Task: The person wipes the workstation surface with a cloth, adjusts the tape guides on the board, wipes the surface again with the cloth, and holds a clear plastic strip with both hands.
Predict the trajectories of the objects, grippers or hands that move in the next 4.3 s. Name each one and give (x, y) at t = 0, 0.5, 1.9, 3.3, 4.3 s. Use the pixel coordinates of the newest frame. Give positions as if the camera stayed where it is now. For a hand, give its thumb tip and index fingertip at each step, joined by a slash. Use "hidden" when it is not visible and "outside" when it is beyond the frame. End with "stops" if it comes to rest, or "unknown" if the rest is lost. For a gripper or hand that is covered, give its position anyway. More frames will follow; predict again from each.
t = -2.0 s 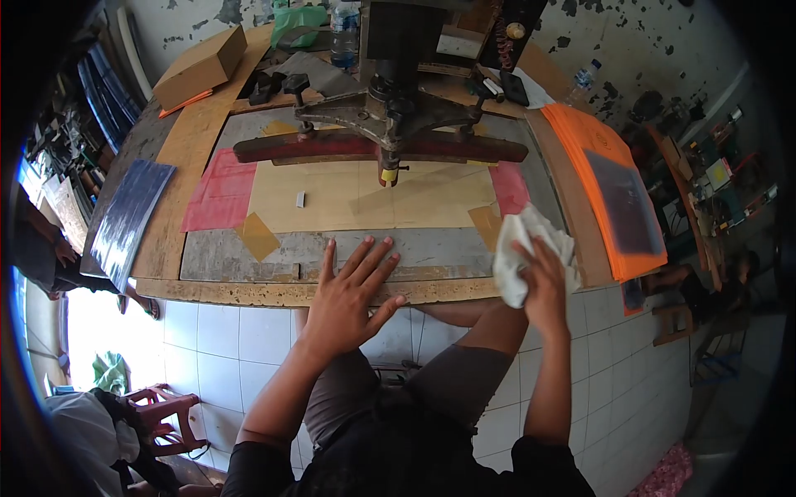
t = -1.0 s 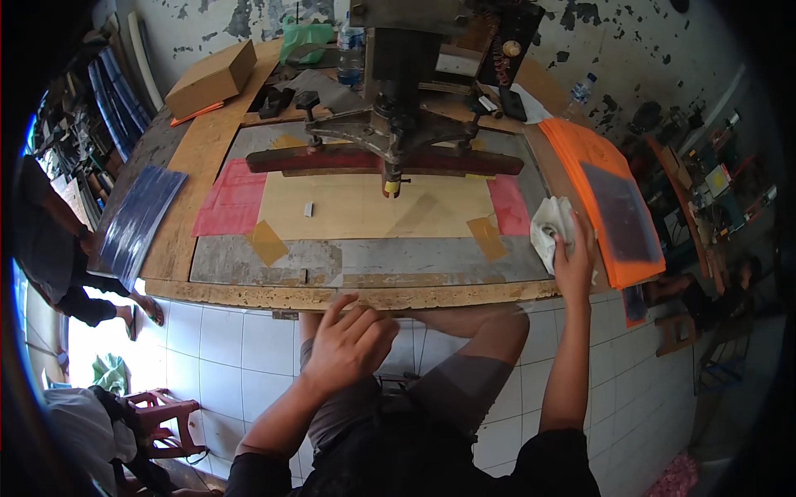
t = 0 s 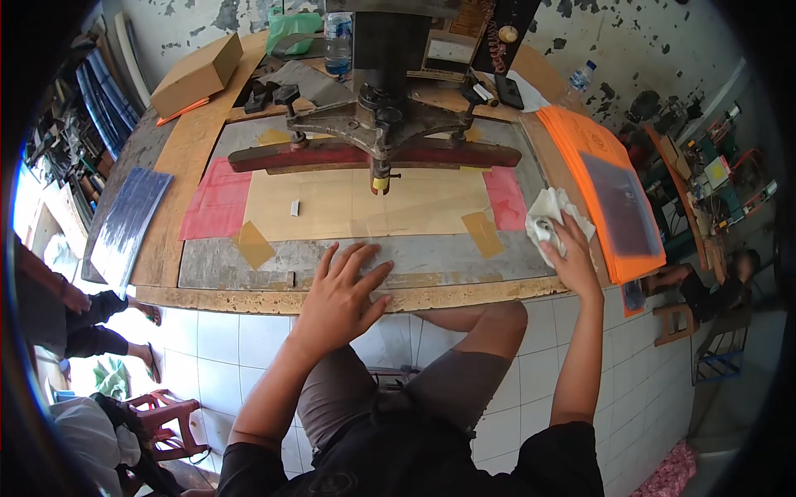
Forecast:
white wiping cloth: (556, 224) (488, 240) (519, 231) (414, 281) (558, 228)
clear plastic sheet: (423, 267) (425, 253) (424, 252) (389, 262) (410, 279)
left hand: (387, 300)/(388, 264) (395, 289)/(391, 253) (392, 295)/(386, 263) (374, 248)/(381, 225) (395, 305)/(380, 260)
right hand: (545, 244)/(553, 219) (500, 233)/(502, 204) (523, 246)/(520, 223) (433, 305)/(418, 280) (442, 340)/(431, 308)

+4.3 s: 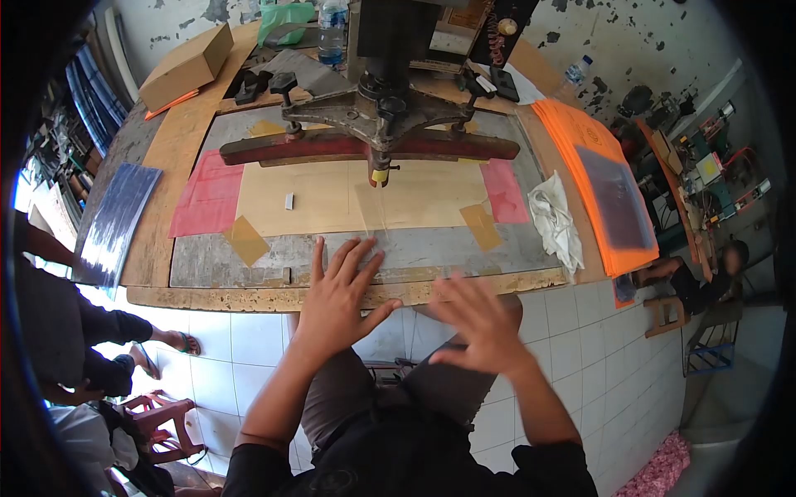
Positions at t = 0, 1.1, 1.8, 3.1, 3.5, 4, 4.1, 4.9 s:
clear plastic sheet: (410, 273) (613, 203) (615, 203) hidden hidden hidden hidden hidden
stack of bluish plastic sheets: (118, 224) (118, 224) (118, 224) (117, 218) (135, 207) (150, 201) stops
left hand: (395, 300)/(379, 255) (330, 300)/(325, 277) (331, 300)/(327, 278) (145, 206)/(140, 198) (171, 166)/(168, 164) (170, 239)/(166, 223) (171, 257)/(168, 234) (170, 255)/(171, 240)
right hand: (443, 335)/(432, 302) (659, 217)/(659, 215) (651, 223)/(648, 223) (524, 239)/(521, 234) stops

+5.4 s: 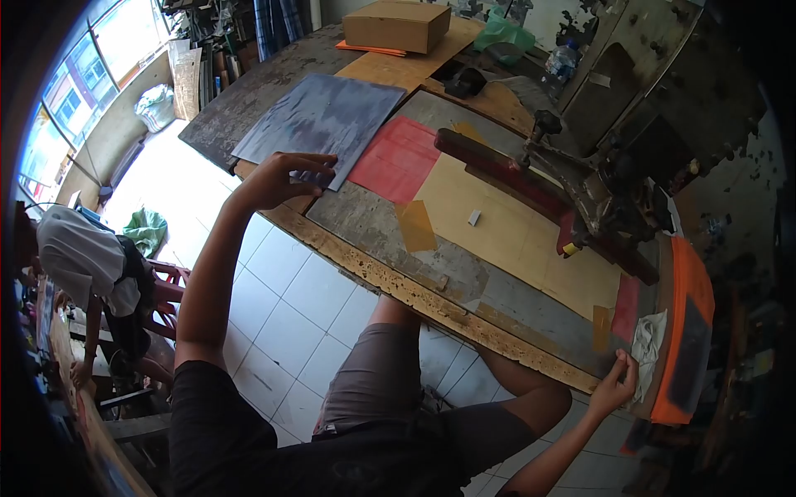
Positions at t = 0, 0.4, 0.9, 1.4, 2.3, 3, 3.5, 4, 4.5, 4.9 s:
clear plastic sheet: hidden hidden (300, 131) (181, 114) (243, 385) (229, 330) (256, 292) (264, 277) stops
left hand: (320, 188)/(333, 173) (315, 185)/(327, 171) (275, 130)/(284, 135) (174, 144)/(182, 138) (221, 363)/(228, 365) (208, 294)/(210, 297) (232, 273)/(234, 276) (227, 243)/(229, 244) (323, 190)/(329, 178) (322, 184)/(327, 179)

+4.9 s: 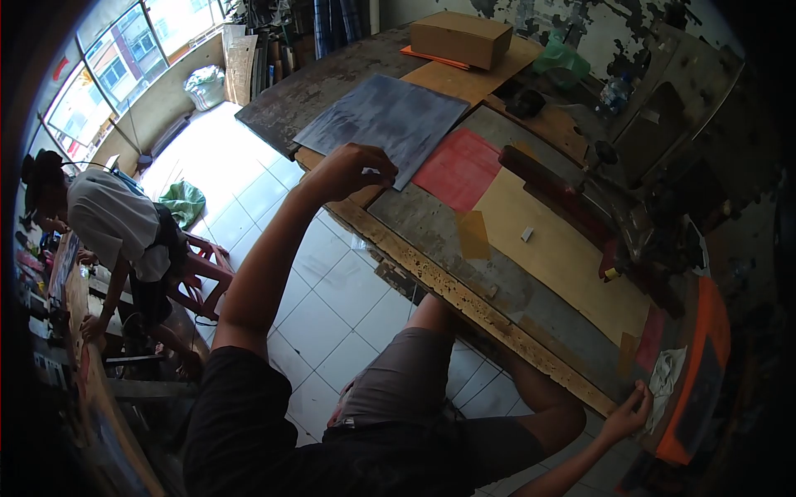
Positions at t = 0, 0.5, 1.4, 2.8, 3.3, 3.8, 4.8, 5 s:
clear plastic sheet: hidden hidden (345, 135) (220, 116) (161, 254) (129, 227) (241, 273) (276, 296)
left hand: (387, 182)/(392, 178) (386, 176)/(391, 173) (384, 186)/(392, 179) (155, 153)/(160, 144) (150, 248)/(131, 252) (134, 220)/(128, 218) (239, 266)/(242, 261) (265, 302)/(271, 303)
right hand: (641, 388)/(640, 385) (642, 387)/(640, 384) (643, 387)/(640, 384) (642, 388)/(639, 384) (643, 385)/(640, 382) (644, 384)/(643, 382) (612, 396)/(614, 389) (597, 394)/(598, 387)

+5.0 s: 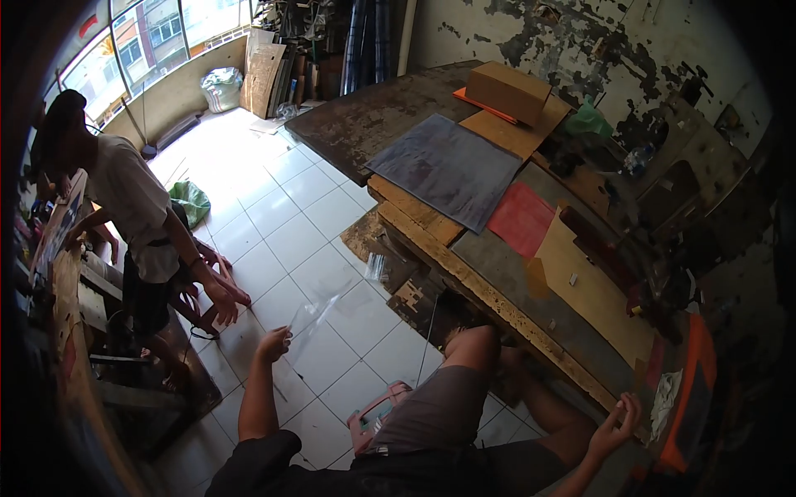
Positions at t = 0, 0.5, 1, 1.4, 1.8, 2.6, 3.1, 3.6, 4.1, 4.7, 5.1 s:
clear plastic sheet: (311, 321) (263, 322) (225, 295) (229, 299) (206, 291) hidden hidden (501, 194) stops
clear plastic sheet: hidden hidden hidden hidden hidden hidden hidden (471, 177) (551, 110) (611, 355) (604, 369)
left hand: (288, 324)/(292, 327) (232, 313)/(235, 311) (189, 284)/(193, 282) (189, 300)/(193, 296) (170, 299)/(170, 306) (469, 234)/(477, 220) (471, 228)/(477, 222) (470, 224)/(472, 221) (528, 98)/(530, 94) (581, 427)/(601, 406) (571, 407)/(588, 374)
right hand: (623, 404)/(624, 399) (584, 393)/(582, 388) (563, 394)/(562, 386) (561, 396)/(560, 388) (562, 395)/(560, 388) (558, 397)/(558, 391) (552, 393)/(551, 387) (551, 391)/(550, 386) (563, 396)/(565, 388) (611, 406)/(609, 391) (665, 392)/(681, 382)

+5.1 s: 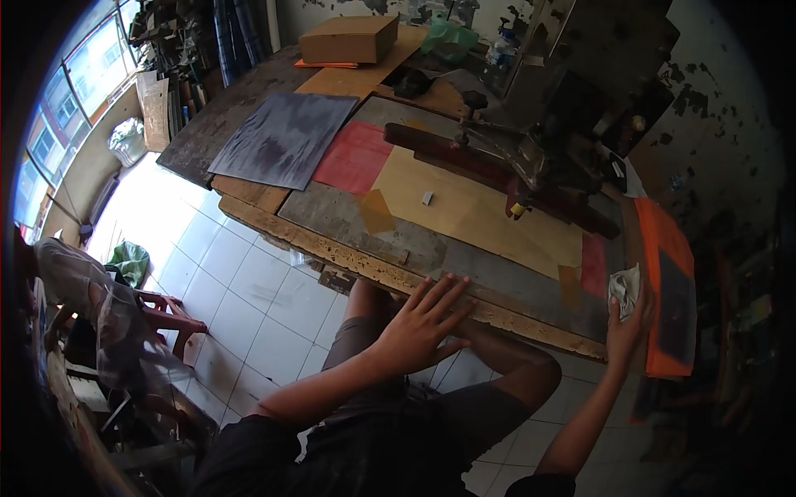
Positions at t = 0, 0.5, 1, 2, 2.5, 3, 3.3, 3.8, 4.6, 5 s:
white wiping cloth: (624, 291) (624, 292) (552, 259) (566, 271) (521, 326) (567, 260) (536, 288) (559, 302) (482, 219) (564, 266)
clear plastic sheet: (498, 292) (510, 301) (515, 312) (513, 311) (515, 303) (520, 292) (518, 295) (529, 294) (518, 284) (522, 290)
left hand: (467, 345)/(476, 303) (477, 346)/(485, 300) (483, 357)/(499, 309) (486, 354)/(497, 309) (496, 338)/(492, 295) (497, 336)/(496, 288) (492, 343)/(490, 295) (508, 322)/(505, 281) (502, 321)/(505, 281) (487, 331)/(508, 303)
right hand: (618, 297)/(637, 280) (623, 302)/(631, 282) (549, 291)/(550, 264) (564, 300)/(569, 276) (537, 353)/(533, 330) (558, 289)/(562, 276) (540, 321)/(546, 293) (568, 311)/(573, 295) (495, 248)/(489, 224) (564, 292)/(570, 273)

